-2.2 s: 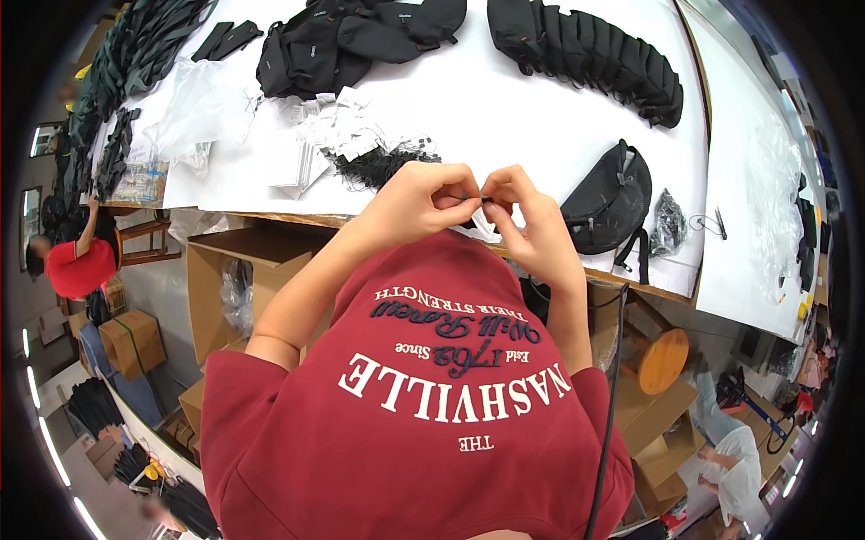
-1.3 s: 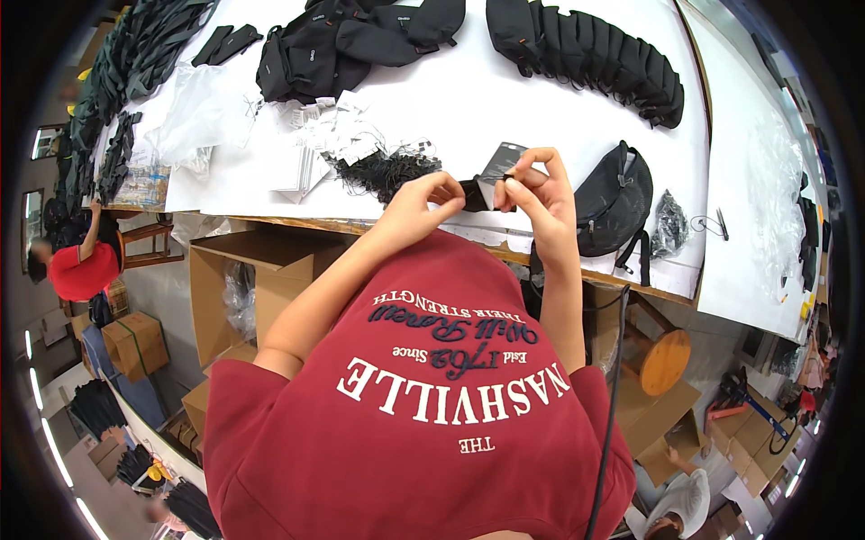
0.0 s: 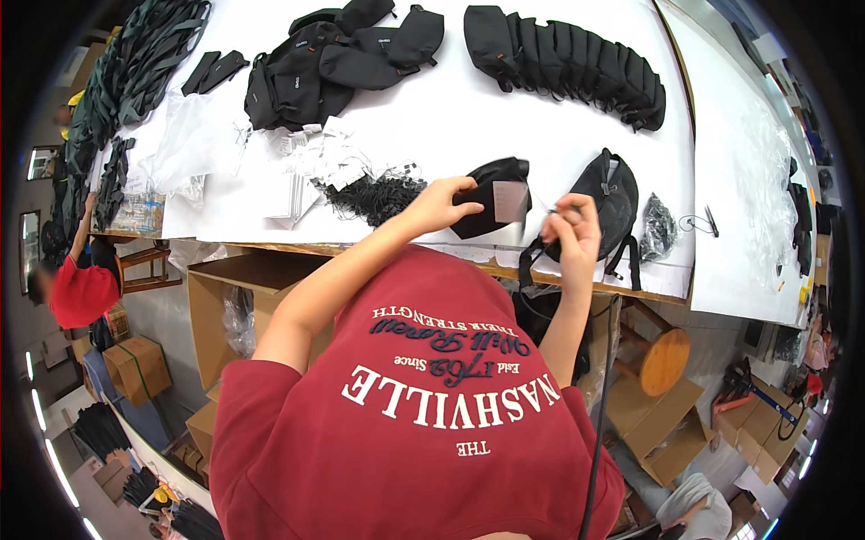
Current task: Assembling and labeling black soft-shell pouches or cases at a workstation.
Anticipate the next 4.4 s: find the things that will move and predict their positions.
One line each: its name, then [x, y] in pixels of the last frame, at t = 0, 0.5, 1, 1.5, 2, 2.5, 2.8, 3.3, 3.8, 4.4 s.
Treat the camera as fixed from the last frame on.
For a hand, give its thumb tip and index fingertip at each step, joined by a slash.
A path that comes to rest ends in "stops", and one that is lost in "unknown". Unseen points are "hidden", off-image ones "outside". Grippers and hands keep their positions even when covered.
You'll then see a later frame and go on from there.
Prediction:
black zippered pouch: [487, 198] [466, 211] [375, 203] [326, 200] [405, 232] [416, 230] [408, 217] [428, 219] [429, 223] [435, 195]
black and white hang tag with cord: [510, 201] [502, 189] [494, 177] [486, 165] [548, 154] [540, 165] [546, 148] [463, 167] hidden hidden
left hand: [476, 211]/[475, 195] [457, 250]/[469, 235] [399, 237]/[388, 226] [335, 225]/[323, 213] [400, 253]/[385, 235] [411, 263]/[401, 244] [398, 240]/[388, 223] [409, 231]/[405, 212] [415, 176]/[416, 177] [376, 143]/[372, 135]
right hand: [554, 215]/[560, 203] [490, 206]/[495, 197] [417, 179]/[394, 153] [476, 161]/[471, 152] [551, 146]/[536, 151] [553, 156]/[538, 163] [562, 136]/[546, 146] [463, 160]/[474, 180] [457, 238]/[473, 228] [456, 220]/[468, 213]

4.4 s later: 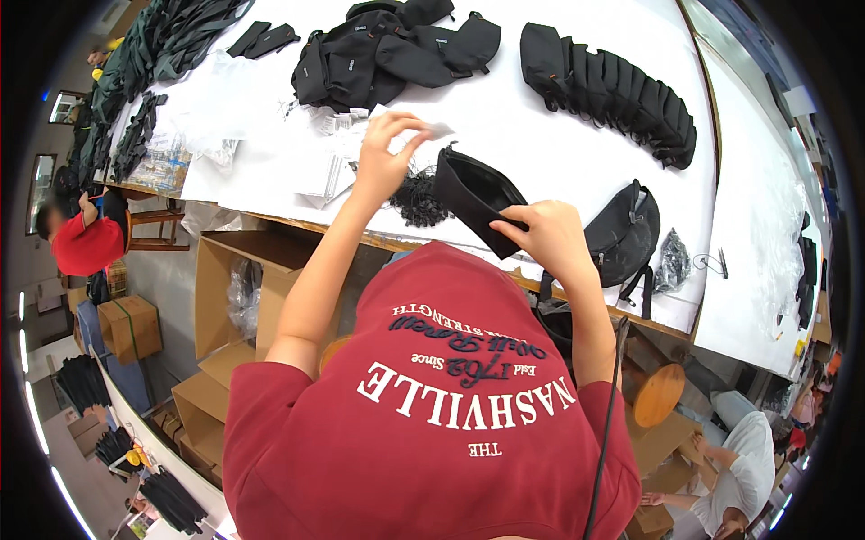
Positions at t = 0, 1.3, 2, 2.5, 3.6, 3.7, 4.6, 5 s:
black zippered pouch: [480, 200] [482, 184] [477, 180] [477, 184] [480, 225] [477, 225] [441, 152] [449, 153]
left hand: [429, 139]/[425, 131] [489, 181]/[494, 164] [472, 171]/[486, 165] [476, 162]/[491, 165] [473, 131]/[506, 137] [497, 131]/[518, 136] [438, 44]/[460, 66] [441, 56]/[461, 66]
right hand: [497, 227]/[509, 222] [523, 172]/[531, 167] [507, 197]/[514, 181] [514, 202]/[517, 190] [531, 167]/[533, 164] [523, 160]/[525, 157] [471, 234]/[472, 227] [488, 200]/[499, 161]

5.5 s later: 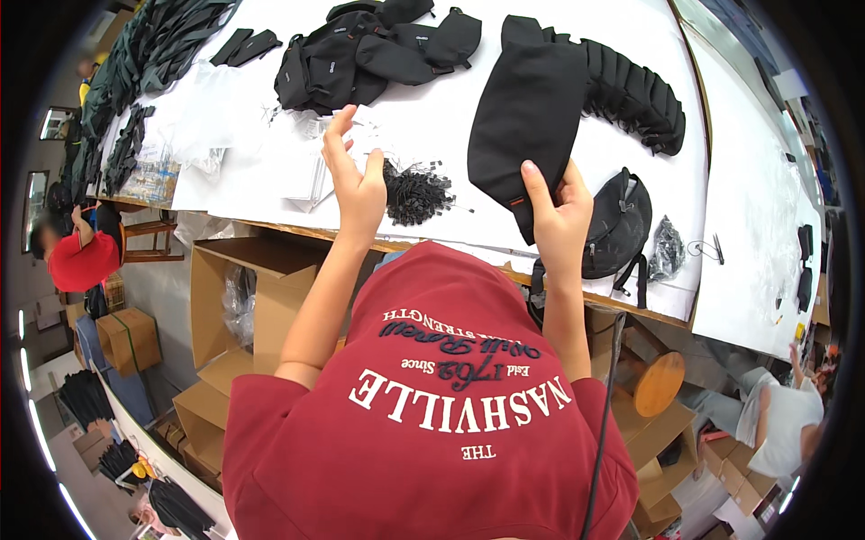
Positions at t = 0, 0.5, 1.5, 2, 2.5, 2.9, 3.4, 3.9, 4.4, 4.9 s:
black zippered pouch: [527, 128] [454, 136] [493, 174] [486, 217] [492, 201] [495, 198] [511, 200] [496, 171] [566, 45] [545, 54]
left hand: [380, 151]/[353, 109] [436, 146]/[456, 123] [471, 194]/[479, 171] [437, 200]/[445, 135] [444, 194]/[443, 160] [446, 179]/[458, 155] [437, 179]/[449, 163] [445, 143]/[450, 124] [362, 183]/[348, 164] [365, 189]/[362, 186]
right hand: [528, 162]/[527, 151] [482, 194]/[478, 153] [509, 202]/[511, 174] [527, 203]/[485, 180] [533, 210]/[543, 176] [549, 206]/[551, 194] [553, 200]/[552, 188] [556, 197]/[555, 154] [569, 59]/[578, 41] [540, 145]/[547, 121]

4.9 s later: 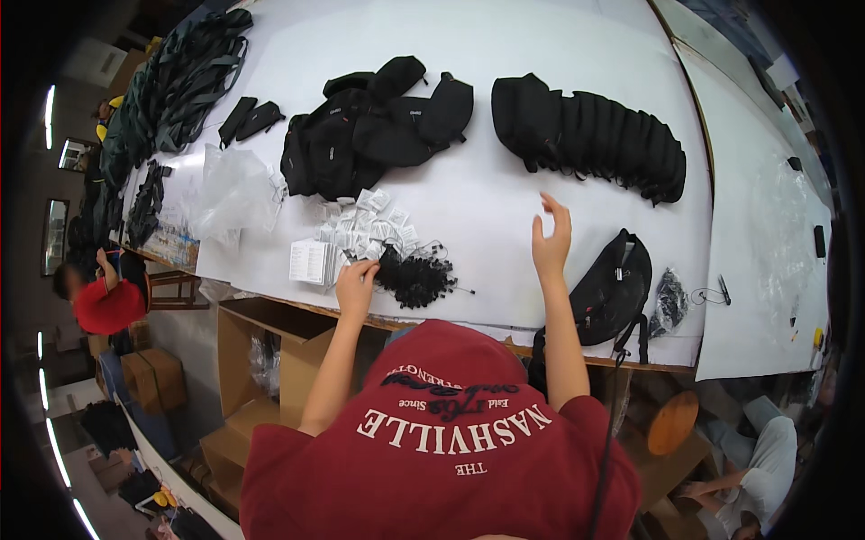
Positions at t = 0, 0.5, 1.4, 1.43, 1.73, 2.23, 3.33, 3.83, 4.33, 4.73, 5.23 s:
black tag cord: hidden [374, 264] [418, 275] [420, 274] [486, 269] [486, 266] [396, 280] [384, 274] [409, 254] [412, 259] [360, 266]
black and white hang tag: hidden hidden hidden hidden [316, 257] [321, 241] [384, 291] [376, 300] [398, 255] [404, 257] [355, 296]
black zippered pouch: hidden hidden hidden hidden hidden hidden hidden hidden [350, 126] [339, 177] [344, 281]
left hand: [375, 268]/[373, 265] [371, 263]/[369, 264] [394, 264]/[391, 267] [390, 262]/[388, 264] [333, 251]/[291, 233] [336, 251]/[312, 232] [374, 301]/[382, 288] [377, 268]/[382, 271] [368, 132]/[361, 115] [346, 186]/[355, 159] [350, 267]/[360, 261]
right hand: [537, 219]/[543, 195] [509, 281]/[500, 278] [444, 282]/[441, 290] [449, 279]/[445, 286] [488, 264]/[479, 275] [483, 273]/[476, 282] [401, 286]/[403, 282] [385, 276]/[394, 272] [408, 253]/[412, 257] [407, 260]/[411, 262] [360, 278]/[365, 268]

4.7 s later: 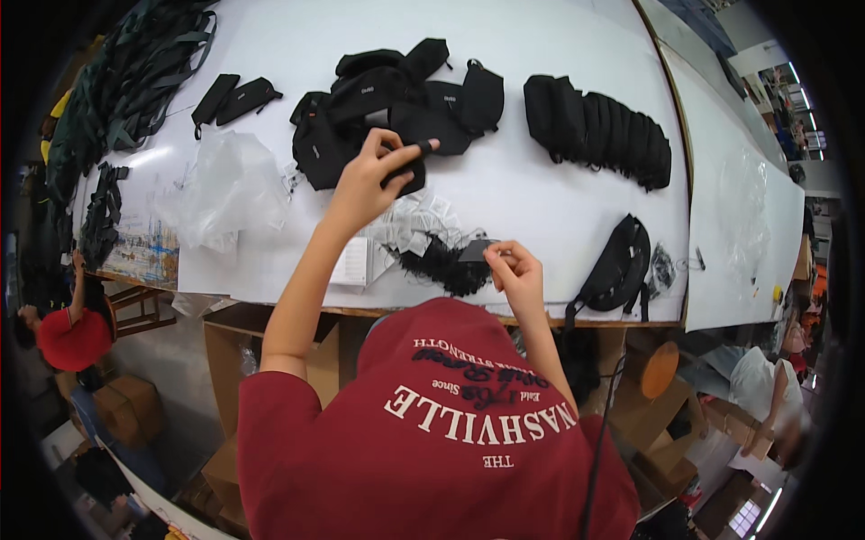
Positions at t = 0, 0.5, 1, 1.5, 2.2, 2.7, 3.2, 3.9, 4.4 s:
black tag cord: [488, 252] [453, 266] [451, 293] [471, 315] [459, 311] [490, 322] [506, 318] [506, 308] [503, 303]
black and white hang tag: [477, 251] [451, 297] [450, 309] [462, 316] [448, 332] [477, 313] [494, 296] [487, 279] [492, 270]
black zippered pouch: [401, 167] [430, 282] [427, 296] [438, 318] [431, 314] [434, 319] [406, 300] [403, 297] [403, 293]
left hand: [408, 178]/[424, 149] [439, 267]/[447, 260] [429, 291]/[427, 286] [458, 318]/[457, 316] [453, 318]/[449, 317] [422, 310]/[459, 310] [388, 309]/[391, 288] [386, 303]/[383, 293] [387, 299]/[387, 283]
right hand: [486, 254]/[485, 255] [459, 278]/[461, 267] [463, 300]/[470, 296] [490, 308]/[485, 301] [461, 312]/[469, 304] [499, 316]/[503, 300] [527, 316]/[533, 304] [531, 305]/[539, 299] [527, 302]/[534, 296]

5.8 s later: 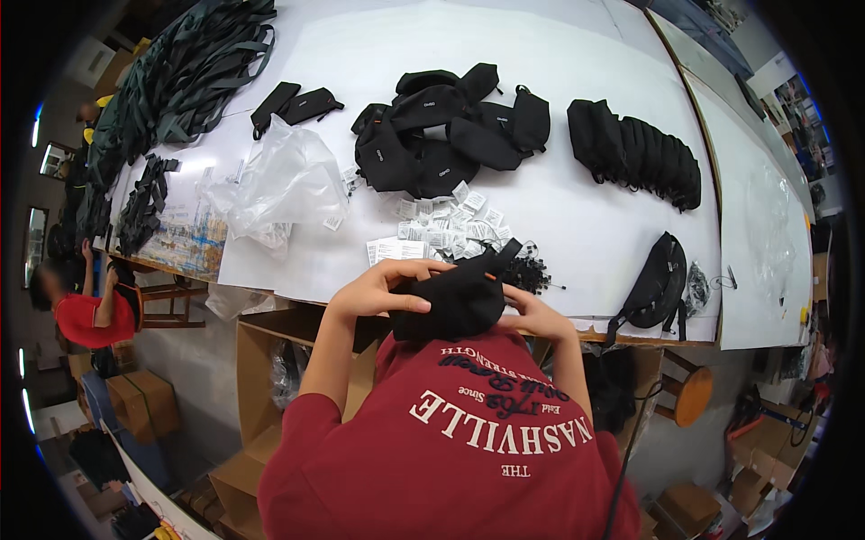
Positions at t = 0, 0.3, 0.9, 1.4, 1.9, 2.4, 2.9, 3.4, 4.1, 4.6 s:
black tag cord: hidden [492, 248] [551, 270] [543, 268] [536, 266] hidden hidden hidden hidden hidden
black and white hang tag: hidden [505, 281] [580, 242] [556, 248] [557, 236] [506, 248] hidden hidden hidden hidden
black zippered pouch: [450, 300] [435, 266] [462, 299] [465, 297] [463, 296] [504, 276] [496, 287] [494, 279] [476, 262] [471, 242]
left hand: [428, 311]/[429, 297] [417, 271]/[416, 259] [447, 308]/[445, 291] [451, 311]/[450, 295] [453, 303]/[452, 286] [496, 290]/[498, 275] [460, 222]/[453, 212] [430, 212]/[433, 199] [480, 257]/[480, 254] [460, 235]/[439, 204]
right hand: [493, 321]/[480, 287] [503, 293]/[498, 268] [580, 230]/[564, 228] [563, 253]/[534, 241] [576, 225]/[560, 235] [520, 252]/[527, 256] [512, 301]/[527, 290] [507, 293]/[518, 288] [488, 278]/[493, 267] [491, 269]/[499, 257]

